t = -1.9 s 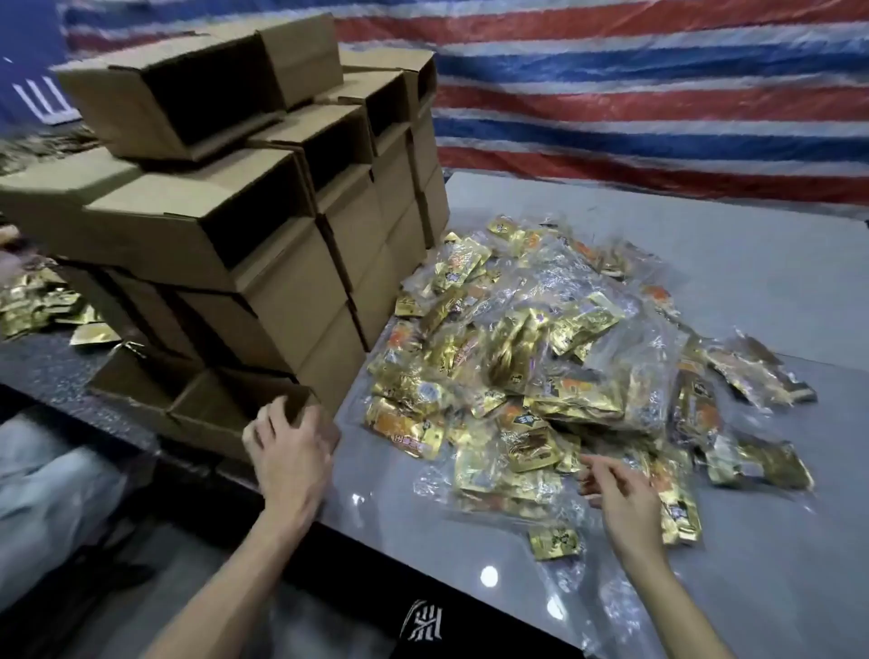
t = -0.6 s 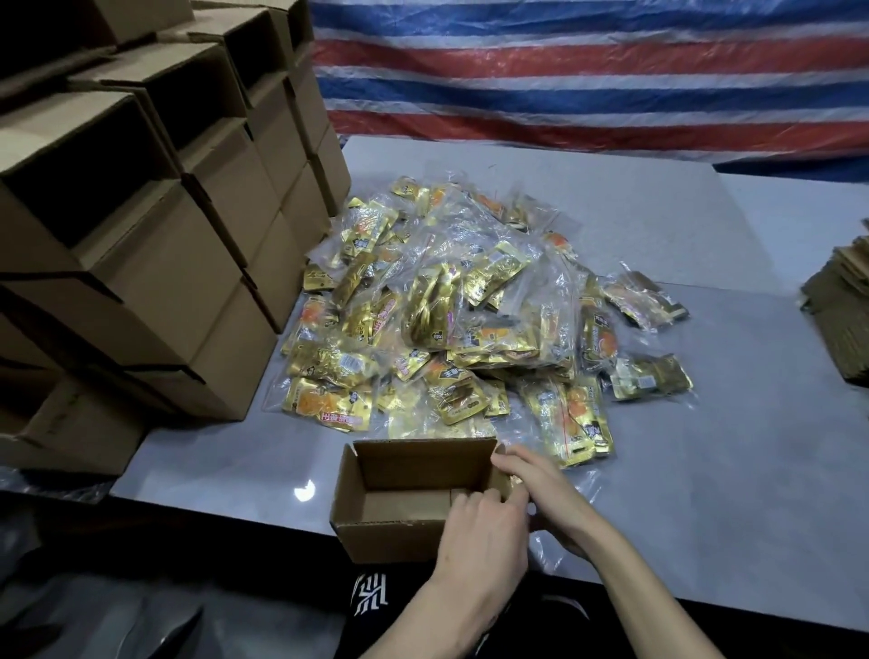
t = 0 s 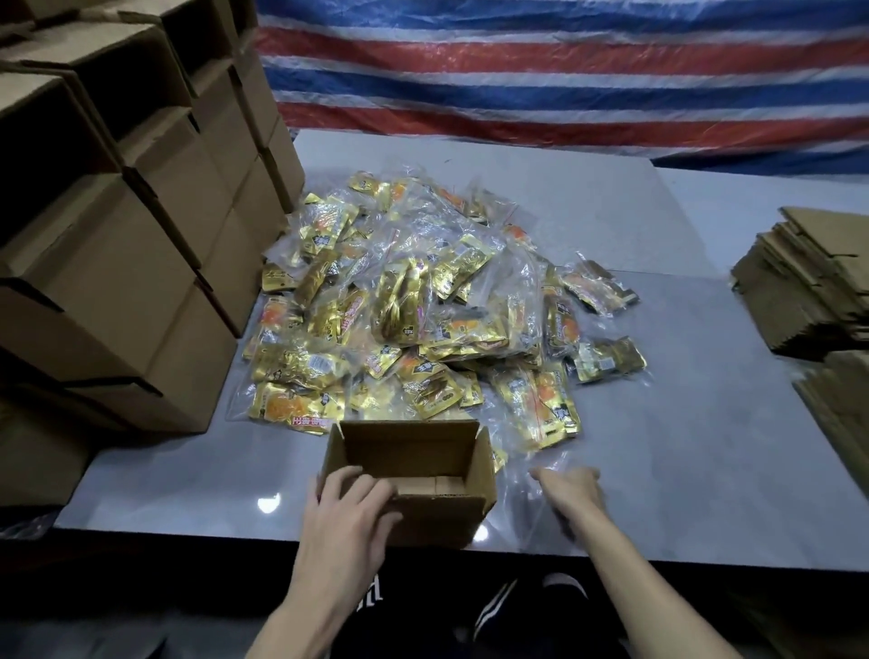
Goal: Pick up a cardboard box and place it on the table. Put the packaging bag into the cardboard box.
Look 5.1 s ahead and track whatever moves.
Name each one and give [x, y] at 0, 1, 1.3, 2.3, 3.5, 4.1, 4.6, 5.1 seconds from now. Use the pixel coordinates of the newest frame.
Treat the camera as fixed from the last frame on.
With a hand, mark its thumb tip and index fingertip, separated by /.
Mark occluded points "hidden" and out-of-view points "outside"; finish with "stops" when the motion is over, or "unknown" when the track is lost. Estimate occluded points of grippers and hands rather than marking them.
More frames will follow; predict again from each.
open brown cardboard box: [410, 482] [443, 474] [463, 481] stops
clear bag of gold packets: [523, 492] [558, 374] [511, 401] [474, 420] [447, 450] [468, 441] [460, 460] [456, 468]
left hand: [392, 537]/[391, 510] [429, 519]/[424, 494] [448, 514]/[442, 489] [437, 513]/[413, 497] [423, 468]/[420, 417] [398, 434]/[412, 424] [398, 445]/[417, 435] [456, 484]/[413, 483]
right hand: [531, 465]/[572, 483] [597, 340]/[606, 355] [575, 331]/[577, 339] [525, 366]/[488, 362] [476, 456]/[447, 447] [500, 412]/[495, 415] [489, 425]/[477, 424] [454, 483]/[479, 485]

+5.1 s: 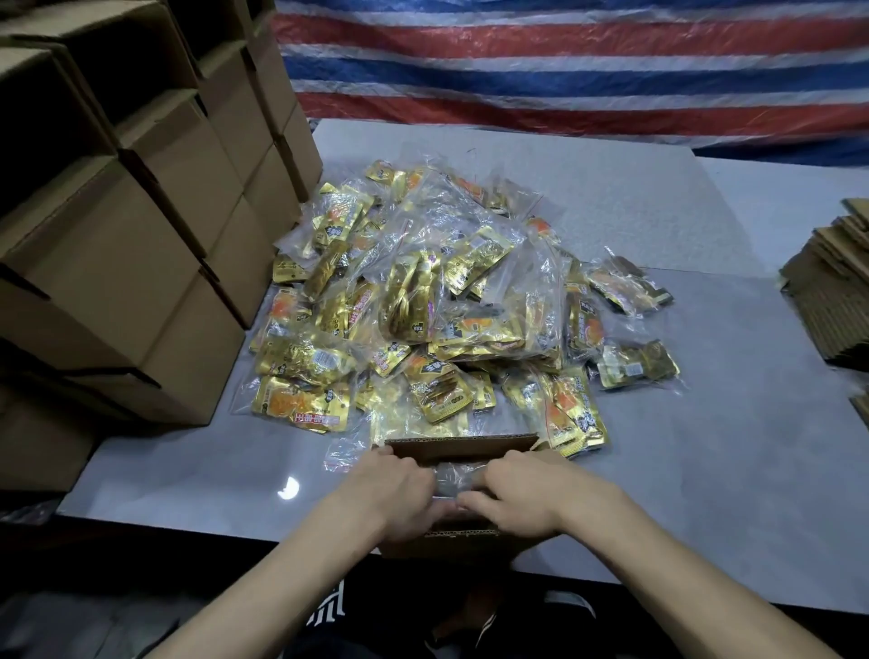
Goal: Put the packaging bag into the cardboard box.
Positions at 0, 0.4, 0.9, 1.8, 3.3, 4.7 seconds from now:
open brown cardboard box: [459, 497] [470, 494] [470, 486] [492, 477] [488, 501] [485, 504]
clear bag of gold packets: [455, 482] [481, 475] [481, 475] [481, 475] hidden hidden
clear bag of gold packets: [539, 306] [539, 306] [539, 307] [539, 293] [474, 434] [478, 480]
left hand: [458, 497]/[413, 492] [472, 496]/[440, 505] [437, 521]/[422, 513] [457, 511]/[442, 495] [448, 521]/[443, 442] [409, 459]/[430, 456]
right hand: [455, 496]/[483, 499] [467, 404]/[476, 437] [539, 319]/[553, 335] [604, 188]/[591, 215] [513, 374]/[508, 387] [548, 440]/[529, 444]

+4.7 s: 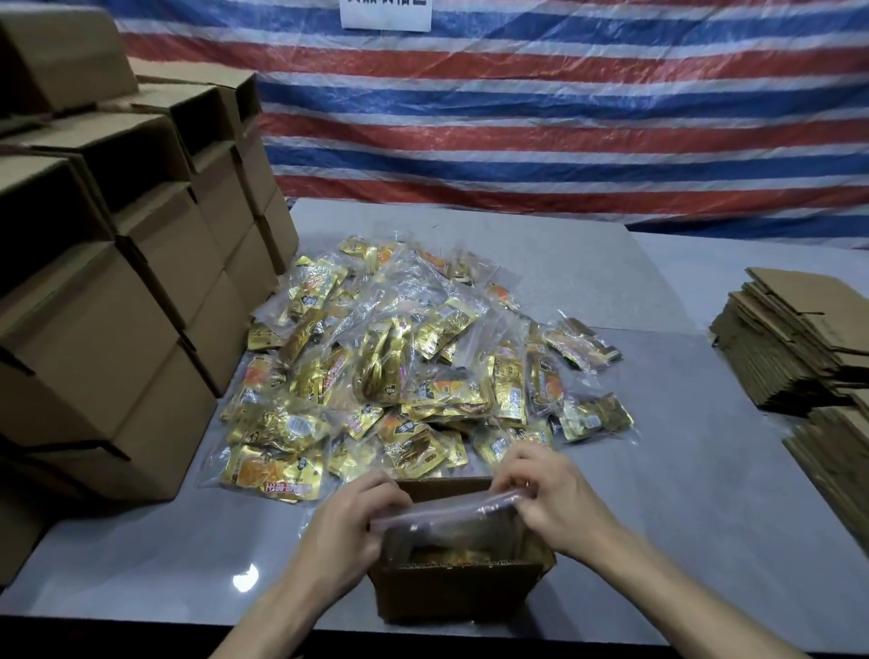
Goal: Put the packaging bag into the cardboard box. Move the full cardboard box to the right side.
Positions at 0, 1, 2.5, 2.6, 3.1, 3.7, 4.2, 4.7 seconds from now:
open brown cardboard box: [459, 560] [458, 550] [688, 446] [708, 464] [811, 482] outside [808, 494] [808, 494]
clear bag of gold packets: [451, 533] [458, 530] [694, 435] [715, 450] [823, 471] outside hidden hidden
left hand: [385, 519]/[405, 514] [460, 538]/[402, 564] [592, 491]/[612, 432] [581, 498]/[596, 449] [622, 481]/[639, 437] [600, 475]/[611, 441] [495, 407]/[482, 421] [105, 402]/[76, 358]
right hand: [515, 491]/[498, 496] [476, 529]/[490, 560] [698, 486]/[740, 499] [713, 496]/[751, 509] [824, 531]/[847, 535] outside [580, 401]/[577, 404] [410, 470]/[417, 489]

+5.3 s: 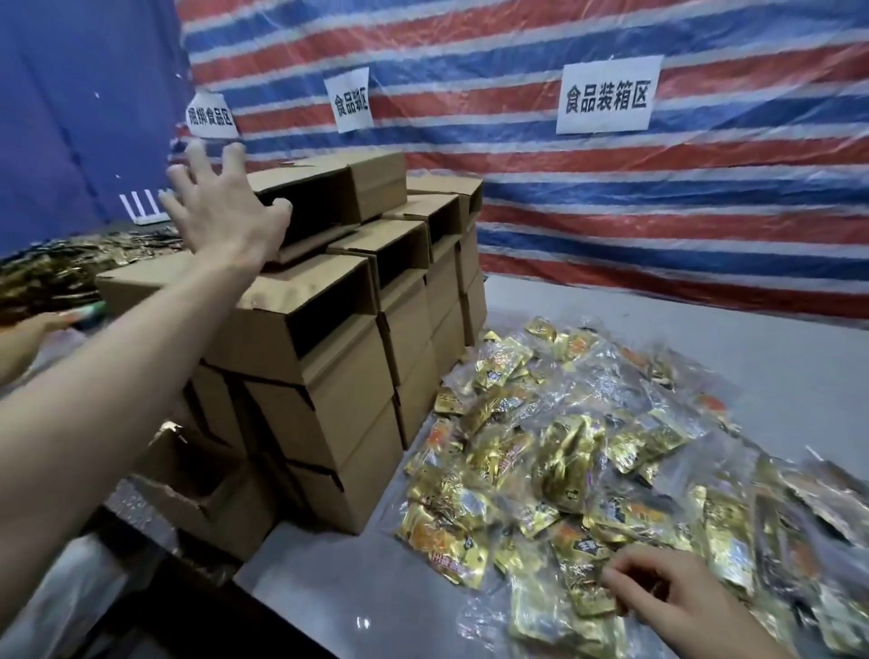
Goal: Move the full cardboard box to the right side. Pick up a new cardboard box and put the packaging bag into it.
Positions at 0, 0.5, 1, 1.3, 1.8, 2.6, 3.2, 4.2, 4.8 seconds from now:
open brown cardboard box: [288, 211] [441, 327] [670, 502] outside outside outside outside outside outside
clear bag of gold packets: [543, 609] [543, 609] [543, 609] [543, 609] [543, 609] [532, 619] [523, 627] [605, 534] [716, 616]
right hand: [600, 576]/[599, 588] [622, 553]/[624, 577] outside/[768, 442] [758, 604]/[744, 588] outside outside outside outside outside

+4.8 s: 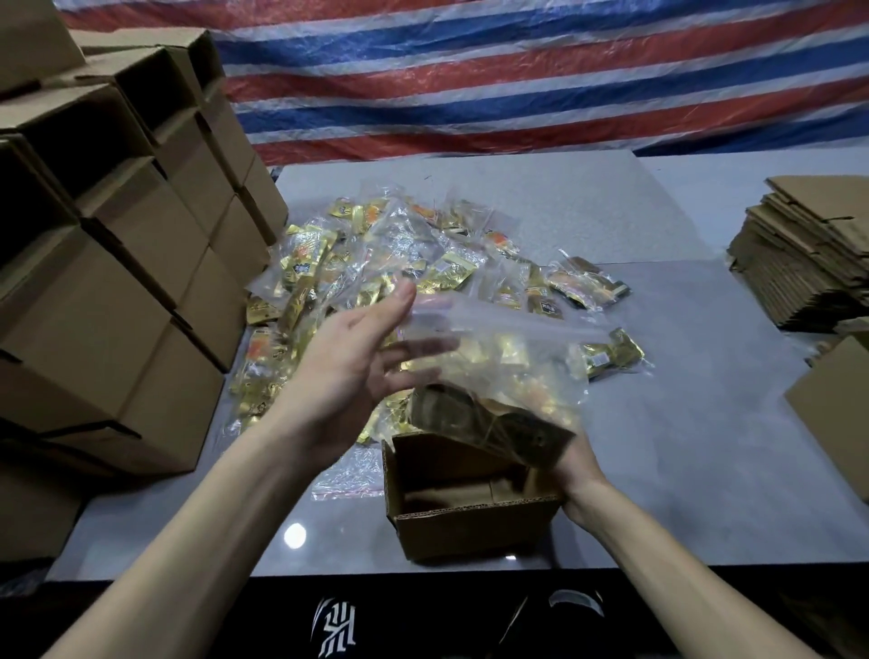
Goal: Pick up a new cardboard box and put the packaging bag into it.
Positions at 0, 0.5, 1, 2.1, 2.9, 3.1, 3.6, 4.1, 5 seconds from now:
open brown cardboard box: [470, 497] [469, 502] [462, 491] [462, 491] [462, 491] [462, 491] [462, 491] [462, 491] [464, 474]
clear bag of gold packets: [492, 387] [470, 428] [458, 422] [458, 474] [472, 488] [476, 493] [477, 480] [471, 473] [457, 476]
left hand: [413, 289]/[450, 312] [418, 374]/[437, 382] [423, 433]/[405, 355] [473, 485]/[420, 504] [445, 488]/[439, 489] [442, 502]/[445, 501] [466, 458]/[458, 444] [431, 470]/[431, 446] [411, 357]/[401, 347]
right hand: [517, 422]/[507, 415] [520, 425]/[508, 428] [508, 439]/[496, 417] [495, 455]/[479, 441] [507, 478]/[495, 473] [506, 479]/[494, 472] [490, 484]/[507, 476] [493, 464]/[496, 455] [529, 452]/[494, 465]

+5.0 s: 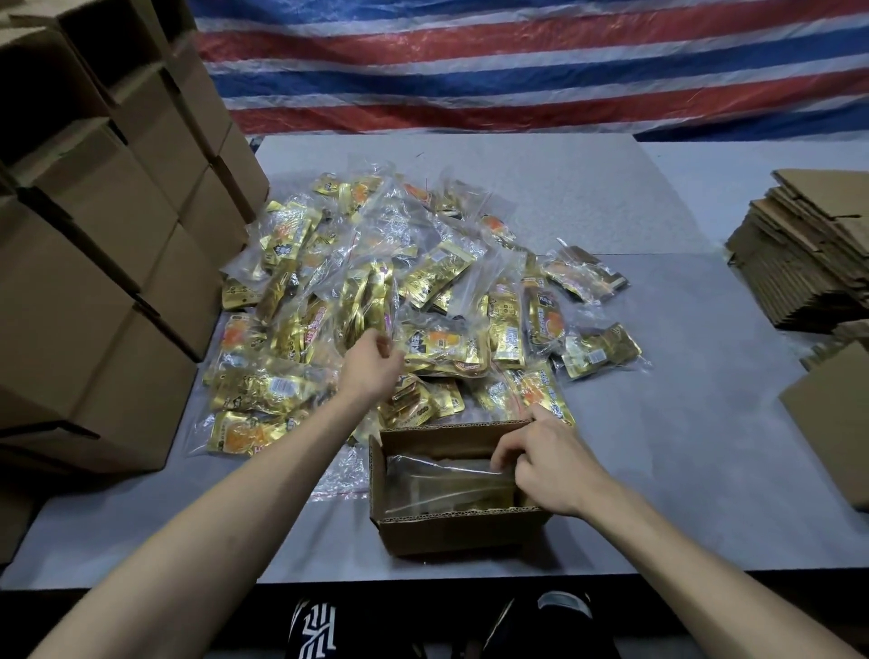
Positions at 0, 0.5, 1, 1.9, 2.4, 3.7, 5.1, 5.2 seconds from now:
open brown cardboard box: [458, 489] [459, 485] [458, 484] [461, 489] [460, 494] [461, 497] [461, 508] [460, 506]
clear bag of gold packets: [443, 347] [453, 349] [472, 371] [485, 366] [486, 331] [483, 418] [459, 470] [461, 467]
left hand: [400, 351]/[389, 340] [424, 336]/[407, 355] [430, 354]/[430, 342] [450, 320]/[452, 319] [452, 257]/[468, 248] [462, 315]/[498, 318] [477, 443]/[463, 452] [480, 430]/[460, 432]
right hand: [526, 459]/[488, 473] [521, 454]/[485, 463] [524, 456]/[488, 465] [519, 456]/[485, 463] [516, 444]/[487, 453] [529, 425]/[495, 415] [523, 434]/[495, 423] [523, 433]/[493, 421]

